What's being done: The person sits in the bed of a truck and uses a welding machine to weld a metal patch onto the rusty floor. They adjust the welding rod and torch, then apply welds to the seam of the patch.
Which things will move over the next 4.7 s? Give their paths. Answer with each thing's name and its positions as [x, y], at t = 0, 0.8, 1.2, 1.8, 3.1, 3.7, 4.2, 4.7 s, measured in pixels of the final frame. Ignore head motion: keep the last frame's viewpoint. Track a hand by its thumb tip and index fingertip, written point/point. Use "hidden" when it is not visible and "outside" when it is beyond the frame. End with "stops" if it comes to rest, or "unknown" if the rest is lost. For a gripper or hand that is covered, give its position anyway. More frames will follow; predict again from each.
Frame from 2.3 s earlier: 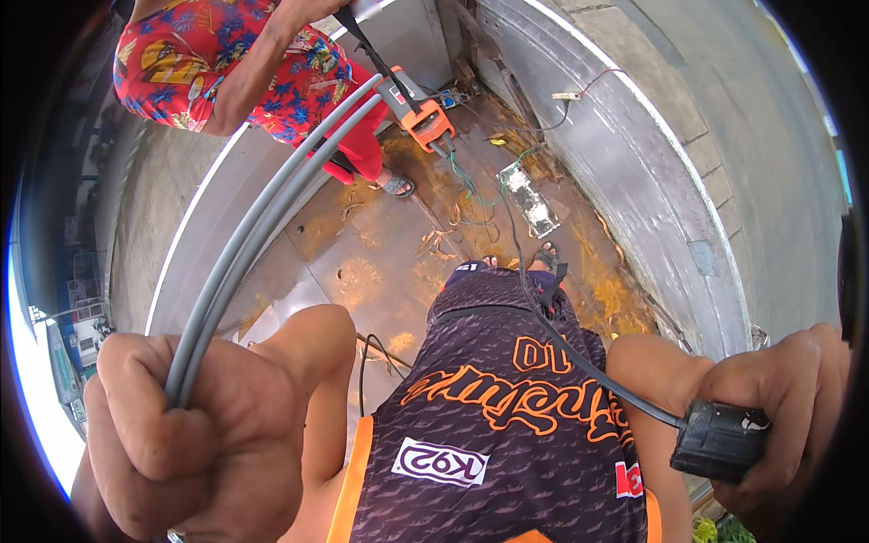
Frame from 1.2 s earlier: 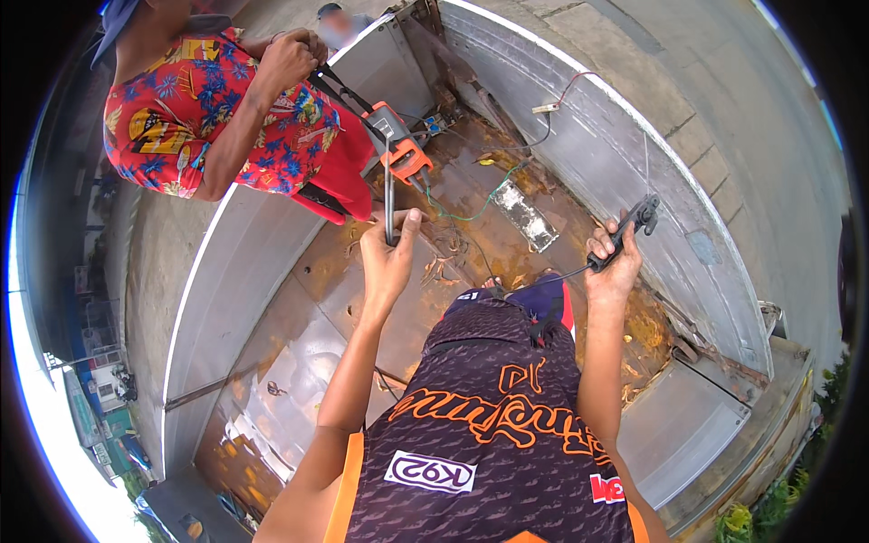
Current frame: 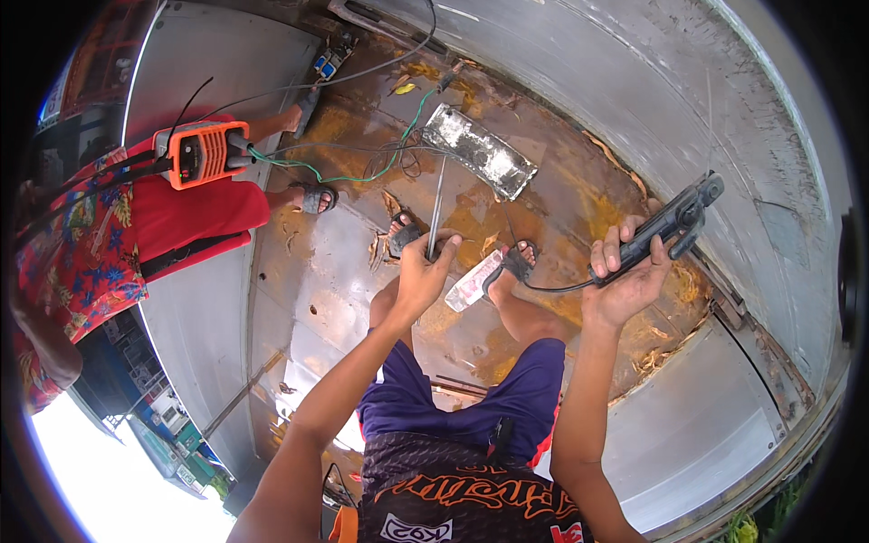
bunch of grey welding rods: [436, 220] [397, 189] [433, 172] [423, 171] [388, 170] [381, 175] stops
black welding electrode holder: [659, 231] [542, 148] [541, 131] [525, 128] [533, 125] [534, 123] [527, 121] [525, 122]
left hand: [455, 241]/[458, 240] [388, 176]/[403, 176] [431, 153]/[441, 157] [419, 153]/[431, 156] [384, 148]/[394, 148] stops
right hand: [662, 241]/[648, 203] [535, 157]/[536, 155] [536, 143]/[536, 143] [523, 144]/[535, 135] [528, 138]/[530, 139] [524, 137]/[526, 138] stops

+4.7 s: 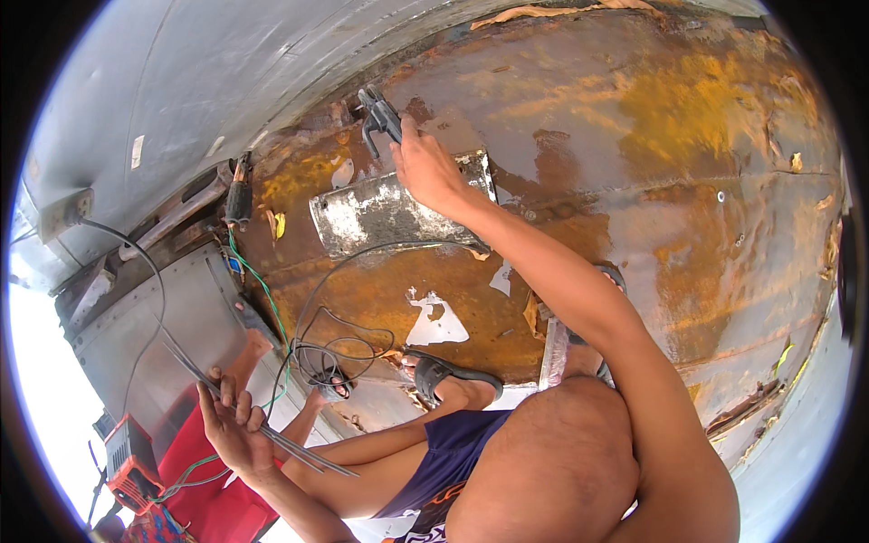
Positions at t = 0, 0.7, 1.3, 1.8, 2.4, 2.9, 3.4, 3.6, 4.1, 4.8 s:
right hand: [397, 144]/[409, 128] [398, 148]/[410, 149] [395, 143]/[406, 140] [403, 153]/[412, 143] stops

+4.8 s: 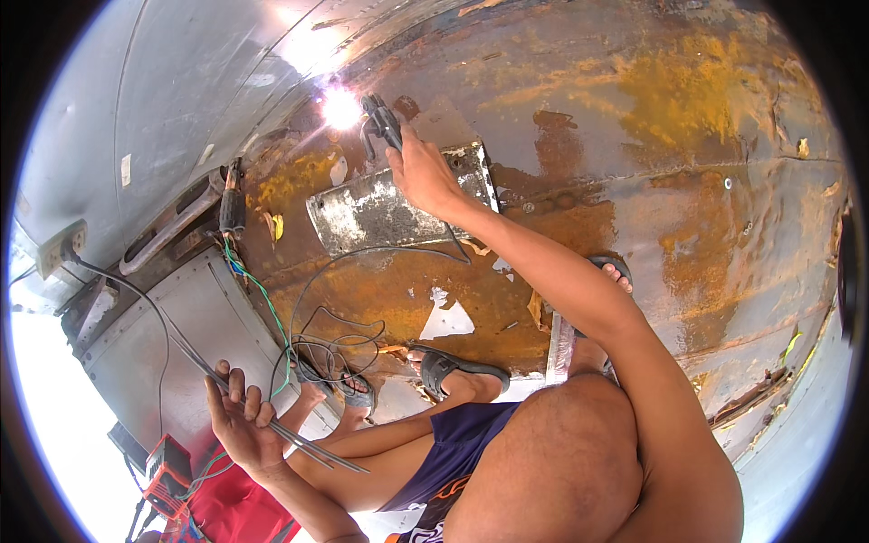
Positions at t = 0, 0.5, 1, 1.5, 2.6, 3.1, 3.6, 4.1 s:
black welding electrode holder: [384, 124] [383, 122] [398, 109] [382, 130] [376, 133] stops
left hand: [206, 382]/[222, 364] [207, 384]/[223, 366] [210, 371]/[226, 355] [213, 364]/[231, 350] stops

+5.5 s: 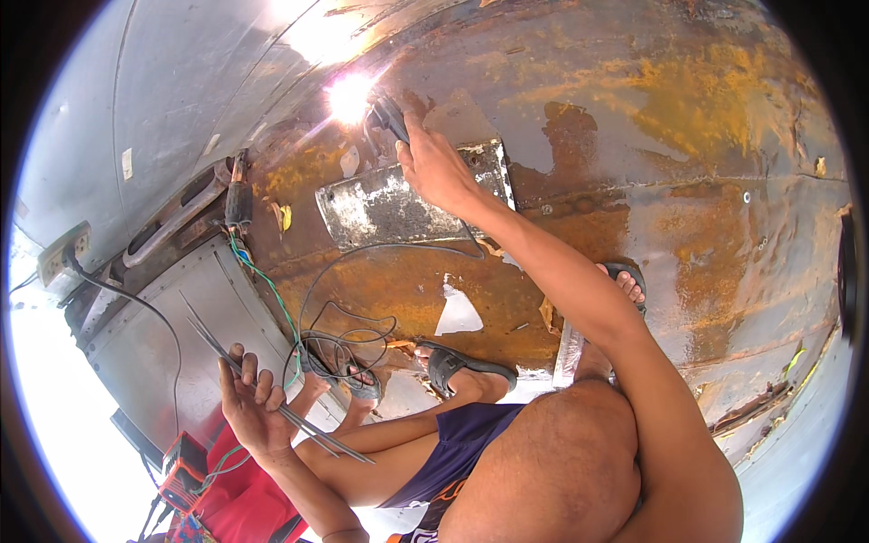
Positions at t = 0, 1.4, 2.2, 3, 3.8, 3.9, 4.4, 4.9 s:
bunch of grey welding rods: [253, 384] [252, 381] [252, 382] [251, 381] [253, 378] [255, 379] [237, 389] [230, 443]
black welding electrode holder: [390, 119] [388, 118] [388, 119] [407, 100] [407, 124] [411, 124] [420, 117] [425, 106]
left hand: [218, 362]/[237, 346] [218, 360]/[236, 345] [219, 361]/[237, 346] [219, 360]/[236, 345] [221, 355]/[239, 341] [222, 355]/[240, 341] [206, 388]/[231, 366] [167, 494]/[174, 450]
right hand: [401, 147]/[411, 116] [401, 150]/[408, 115] [400, 149]/[414, 114] [411, 129]/[415, 118] [415, 136]/[404, 133] [416, 139]/[409, 135] [431, 138]/[435, 124] [438, 126]/[435, 118]

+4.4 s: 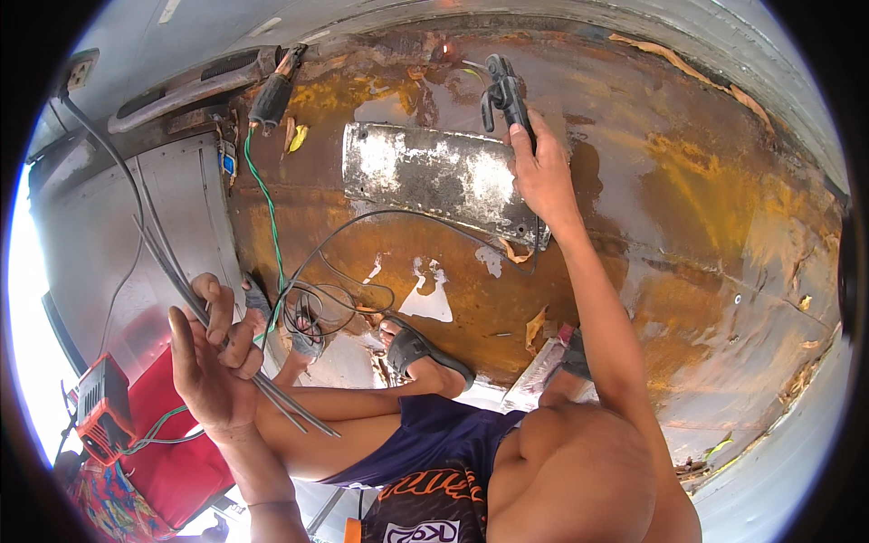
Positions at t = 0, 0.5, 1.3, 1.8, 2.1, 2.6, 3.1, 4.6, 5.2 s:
bunch of grey welding rods: [210, 326] [241, 438] [343, 406] [547, 235] [502, 200] [398, 276] [393, 290] hidden [398, 291]
black welding electrode holder: [509, 102] [524, 95] [522, 85] [500, 82] [496, 82] [496, 85] [496, 87] stops
left hand: [170, 315]/[209, 292] [141, 530]/[145, 449] [336, 220]/[319, 368] unknown
right hand: [514, 127]/[516, 114] [532, 120]/[524, 111] [535, 112]/[538, 97] [513, 108]/[516, 85] [508, 106]/[511, 83] [508, 105]/[514, 83] [507, 106]/[514, 87] [503, 102]/[509, 84] [502, 102]/[511, 80]

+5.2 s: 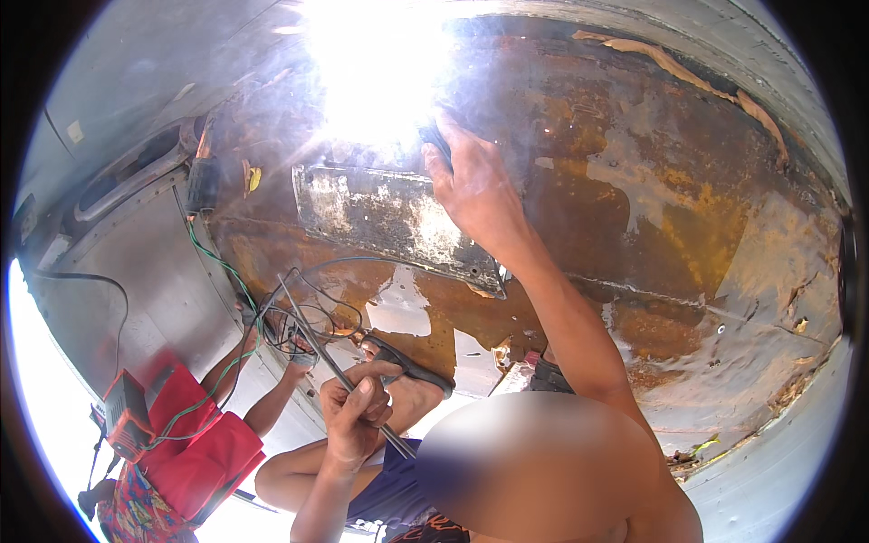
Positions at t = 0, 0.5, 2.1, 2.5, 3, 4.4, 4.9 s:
bunch of grey welding rods: [338, 372] [339, 369] [339, 374] [342, 371] [343, 368] [269, 389] [245, 378]
black welding electrode holder: [428, 130] [415, 116] [430, 115] [412, 120] [415, 126] [473, 160] [357, 305]
left hand: [364, 382]/[394, 368] [367, 379]/[394, 366] [368, 383]/[394, 369] [370, 379]/[396, 366] [370, 376]/[397, 362] [283, 386]/[299, 368] [244, 373]/[265, 360]
right hand: [430, 147]/[444, 110] [430, 150]/[439, 114] [441, 153]/[450, 121] [428, 155]/[433, 116] [427, 152]/[437, 114] [490, 182]/[469, 164] [387, 333]/[362, 279]

